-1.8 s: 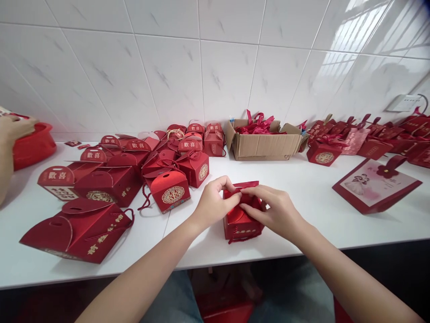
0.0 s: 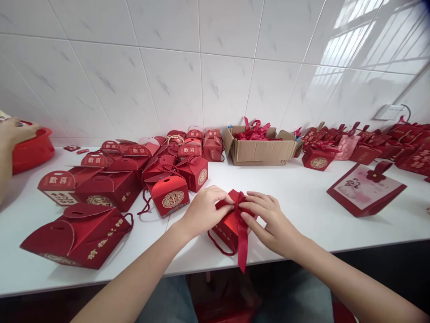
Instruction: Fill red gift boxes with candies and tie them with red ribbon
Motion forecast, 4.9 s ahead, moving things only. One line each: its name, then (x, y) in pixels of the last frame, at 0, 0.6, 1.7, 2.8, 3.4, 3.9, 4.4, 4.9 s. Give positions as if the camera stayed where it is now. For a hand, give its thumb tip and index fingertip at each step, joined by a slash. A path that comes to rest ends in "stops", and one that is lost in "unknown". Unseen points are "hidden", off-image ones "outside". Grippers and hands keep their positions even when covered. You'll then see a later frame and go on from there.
left hand: (230, 204)/(233, 208) (228, 203)/(231, 205) (227, 201)/(231, 204) (244, 205)/(234, 207) (246, 218)/(228, 204) (249, 219)/(233, 203) stops
right hand: (245, 216)/(237, 210) (253, 207)/(245, 201) (252, 212)/(234, 217) (250, 198)/(250, 202) (256, 208)/(251, 208) (250, 199)/(245, 206) (246, 198)/(250, 208) (241, 198)/(254, 207)

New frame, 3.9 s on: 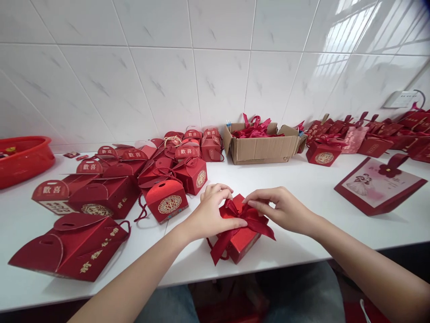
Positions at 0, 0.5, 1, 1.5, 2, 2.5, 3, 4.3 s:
red gift box with ribbon bow: (238, 231) (238, 232) (239, 233) (237, 232) (237, 229) (236, 230) (235, 230) (230, 212)
red satin ribbon: (242, 214) (243, 215) (242, 216) (240, 212) (240, 210) (240, 212) (238, 212) (229, 204)
left hand: (249, 226)/(232, 208) (248, 226)/(233, 208) (248, 229)/(235, 208) (247, 224)/(237, 204) (246, 221)/(236, 201) (246, 223)/(236, 203) (246, 223)/(237, 203) (232, 195)/(225, 202)
right hand: (249, 204)/(244, 211) (245, 203)/(249, 214) (240, 203)/(254, 212) (235, 202)/(242, 211) (236, 198)/(244, 208) (238, 204)/(255, 210) (242, 212)/(248, 206) (231, 196)/(235, 197)

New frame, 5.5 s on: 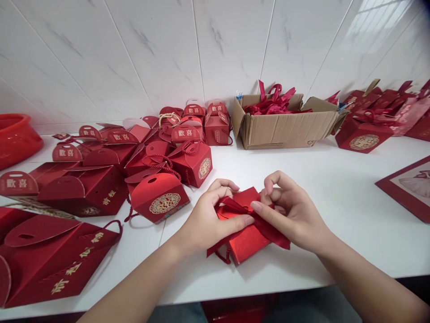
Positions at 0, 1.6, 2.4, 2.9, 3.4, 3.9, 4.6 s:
red gift box with ribbon bow: (245, 227) (247, 229) (238, 225) (336, 147) (352, 144) stops
red satin ribbon: (250, 214) (257, 219) (242, 214) (346, 133) (359, 127) stops
red gift box with gold emblem and cord handle: (159, 196) (159, 196) (159, 196) (159, 196) (159, 196) (211, 211) (237, 204)
left hand: (254, 217)/(233, 212) (251, 217)/(216, 221) (206, 175)/(213, 176) (213, 179)/(206, 160) (163, 215)/(147, 189) (188, 227)/(185, 204) (239, 218)/(227, 225)
right hand: (254, 201)/(267, 200) (264, 183)/(278, 185) (273, 247)/(246, 178) (319, 159)/(379, 129) (262, 201)/(264, 166) (248, 201)/(236, 189) (266, 154)/(260, 153)

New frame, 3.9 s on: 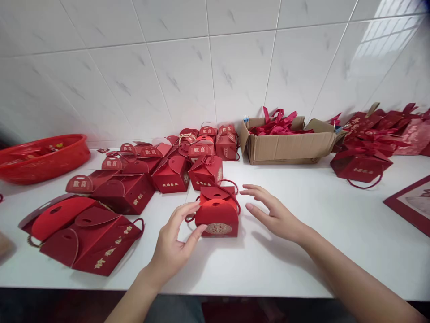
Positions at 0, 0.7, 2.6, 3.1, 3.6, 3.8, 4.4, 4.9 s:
red gift box with gold emblem and cord handle: (218, 214) (239, 204) (223, 193) (222, 194) (229, 192) (230, 192) (235, 188) (235, 183)
red and white candy packet: hidden hidden (220, 201) (220, 201) (228, 199) (228, 198) (232, 192) (251, 190)
left hand: (199, 224)/(198, 204) (240, 217)/(230, 223) (229, 235)/(207, 208) (228, 239)/(206, 208) (227, 227)/(208, 204) (226, 221)/(212, 204) (225, 211)/(221, 204) (222, 201)/(233, 190)
right hand: (248, 206)/(239, 196) (265, 168)/(260, 167) (260, 197)/(244, 189) (251, 198)/(242, 197) (257, 195)/(249, 195) (260, 195)/(249, 191) (257, 191)/(242, 184) (264, 192)/(248, 167)

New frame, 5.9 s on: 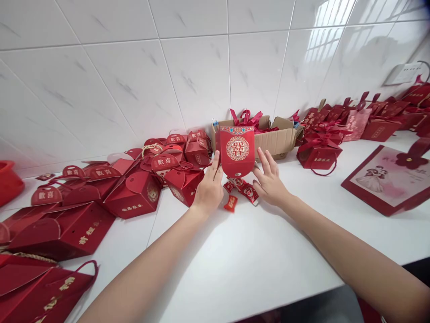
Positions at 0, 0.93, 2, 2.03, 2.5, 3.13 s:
red gift box with gold emblem and cord handle: (237, 151) (197, 170) (204, 226) (204, 229) (205, 239) (214, 227)
small orange-red wrapped candy: (230, 204) (230, 224) (249, 185) (249, 186) (263, 190) (259, 196)
left hand: (216, 181)/(227, 160) (173, 184)/(173, 190) (172, 215)/(182, 218) (171, 216)/(182, 222) (181, 223)/(183, 238) (188, 221)/(188, 209)
right hand: (255, 181)/(247, 171) (227, 237)/(229, 225) (246, 190)/(248, 190) (246, 190)/(248, 189) (247, 195)/(252, 206) (246, 207)/(242, 207)

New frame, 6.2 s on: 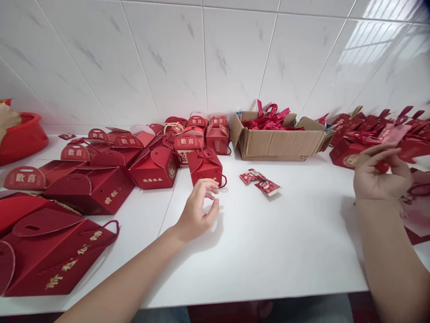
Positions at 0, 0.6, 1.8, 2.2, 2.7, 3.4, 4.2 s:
small orange-red wrapped candy: (383, 167) (302, 167) (297, 171) (294, 169) (287, 170) (288, 174) (290, 175)
left hand: (216, 201)/(219, 192) (225, 216)/(228, 200) (225, 215)/(230, 194) stops
right hand: (374, 147)/(359, 155) (302, 163)/(296, 170) (300, 165)/(297, 167) (296, 165)/(297, 167) (289, 167)/(287, 169) (288, 169)/(289, 171) (288, 169)/(290, 171)

